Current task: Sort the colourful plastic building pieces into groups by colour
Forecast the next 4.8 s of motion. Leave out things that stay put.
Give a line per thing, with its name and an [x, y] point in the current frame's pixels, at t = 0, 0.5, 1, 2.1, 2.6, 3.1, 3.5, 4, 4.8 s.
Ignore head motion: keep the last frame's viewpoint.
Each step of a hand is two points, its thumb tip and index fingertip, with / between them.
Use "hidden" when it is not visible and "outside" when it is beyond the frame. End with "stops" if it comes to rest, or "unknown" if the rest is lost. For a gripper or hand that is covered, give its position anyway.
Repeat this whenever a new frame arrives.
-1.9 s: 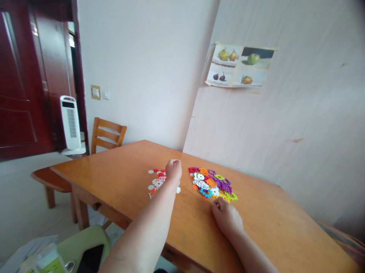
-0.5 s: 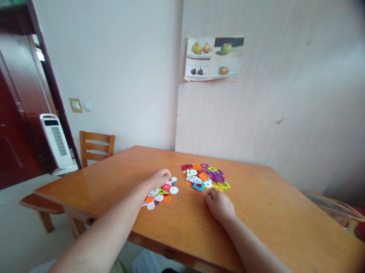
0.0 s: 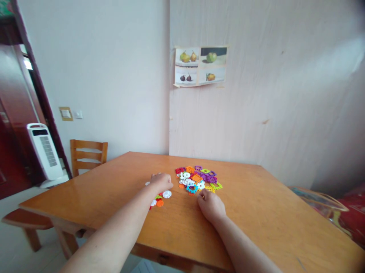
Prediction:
left hand: [171, 186]/[170, 186] [173, 188]/[172, 187] [179, 169]/[178, 169] [174, 172]/[171, 171] [170, 187]/[167, 183] [176, 166]/[176, 165] [163, 188]/[165, 183] [158, 196]/[161, 191] [177, 177]/[176, 174]

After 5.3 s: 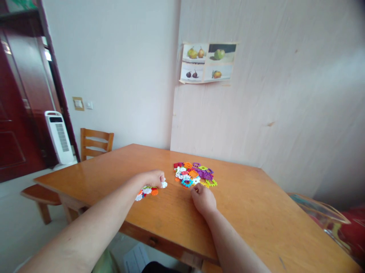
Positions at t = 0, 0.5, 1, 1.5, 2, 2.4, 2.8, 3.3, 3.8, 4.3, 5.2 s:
white snowflake disc: [164, 185] [164, 185] [164, 185] [164, 185] [164, 185] [164, 185] [164, 185] [165, 187] [179, 169] stops
small white disc: [163, 180] [171, 173] [174, 184] [174, 184] hidden hidden hidden hidden hidden hidden hidden
left hand: [162, 190]/[162, 183] [171, 173]/[170, 170] [152, 163]/[151, 168] [146, 167]/[149, 174] unknown
right hand: [194, 190]/[193, 194] [195, 190]/[194, 194] [195, 190]/[194, 195] [193, 192]/[193, 194] [174, 184]/[176, 182] [180, 180]/[182, 182] [180, 182]/[179, 183] [168, 192]/[171, 187] [183, 172]/[186, 169] [167, 182]/[164, 177] [184, 168]/[187, 166]

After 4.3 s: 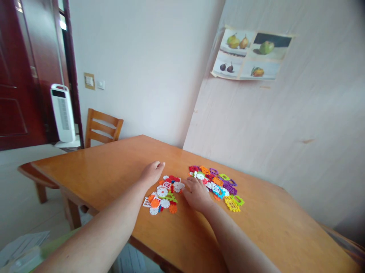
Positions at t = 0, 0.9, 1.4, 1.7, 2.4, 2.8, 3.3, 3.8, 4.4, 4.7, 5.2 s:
white snowflake disc: [177, 187] [177, 187] [177, 187] [178, 187] [179, 188] [179, 187] [190, 181] [200, 176] [200, 176] [200, 176] hidden
right hand: [185, 189]/[181, 182] [205, 175]/[206, 172] [177, 189]/[179, 188] [184, 184]/[183, 188] [183, 186]/[182, 184] [180, 187]/[180, 191] [194, 180]/[194, 181] [183, 191]/[185, 190] [184, 185]/[185, 185] [182, 187]/[185, 189] [202, 176]/[204, 172]

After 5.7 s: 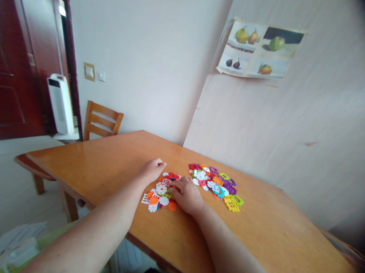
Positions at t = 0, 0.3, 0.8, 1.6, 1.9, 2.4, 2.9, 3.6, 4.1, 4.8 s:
lime green plastic piece: [169, 194] [169, 194] [169, 194] [173, 190] [175, 186] [207, 176] stops
orange snowflake disc: [172, 206] [172, 206] [172, 206] [172, 206] [172, 206] [172, 206] [195, 202] [190, 189] hidden hidden
orange snowflake disc: hidden [176, 186] [178, 185] [178, 185] [178, 185] [178, 185] [178, 185] [178, 185] [178, 185] [186, 180]
left hand: [166, 164]/[162, 169] [166, 164]/[163, 169] [166, 164]/[163, 169] [166, 164]/[162, 169] [166, 164]/[162, 169] [165, 162]/[159, 169] [157, 156]/[155, 164] [163, 157]/[160, 163] stops
right hand: [172, 189]/[169, 187] [181, 188]/[178, 187] [200, 179]/[199, 175] [183, 197]/[184, 195] [184, 194]/[184, 193] [193, 182]/[194, 184] [186, 196]/[185, 195] [182, 204]/[184, 199] [196, 179]/[197, 179] [188, 182]/[190, 178]

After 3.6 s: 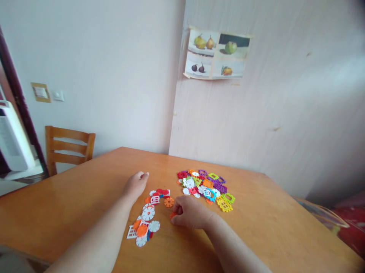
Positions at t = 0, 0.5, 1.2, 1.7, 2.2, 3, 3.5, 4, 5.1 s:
orange snowflake disc: [169, 202] [169, 202] [176, 194] hidden hidden hidden hidden hidden hidden
white lattice fence piece: [132, 232] [132, 232] [132, 232] [132, 232] [149, 216] [164, 217] stops
white snowflake disc: [148, 213] [148, 213] [148, 213] [148, 213] [148, 213] [148, 213] [148, 213] [148, 213] [167, 195]
right hand: [176, 223]/[177, 216] [186, 190]/[187, 190] [179, 195]/[180, 190] [138, 241]/[139, 217] [145, 223]/[148, 214] [169, 196]/[171, 201] [182, 185]/[184, 184] [174, 195]/[177, 197] [172, 194]/[175, 192]

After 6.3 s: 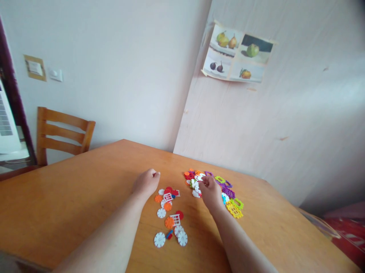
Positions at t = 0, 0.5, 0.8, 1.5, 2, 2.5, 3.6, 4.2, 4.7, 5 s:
white arched window piece: [168, 197] [168, 197] [168, 197] [169, 199] [199, 184] hidden hidden hidden hidden hidden
white lattice fence piece: [176, 220] [176, 220] [176, 220] [176, 220] [176, 220] [176, 220] [176, 220] [176, 220] [172, 212] [168, 209]
white window piece: [177, 193] [177, 193] [177, 193] [177, 193] [177, 193] [176, 195] [177, 196] [197, 184] hidden hidden
white snowflake disc: [182, 239] [182, 239] [182, 239] [182, 239] [182, 239] [182, 239] [182, 239] [182, 239] [178, 219] [177, 210]
right hand: [198, 184]/[197, 183] [178, 201]/[174, 199] [194, 186]/[192, 182] [172, 202]/[169, 202] [200, 181]/[199, 178] [177, 198]/[173, 194] [180, 200]/[182, 198] [195, 186]/[197, 187] [181, 226]/[183, 219] [181, 209]/[185, 209]

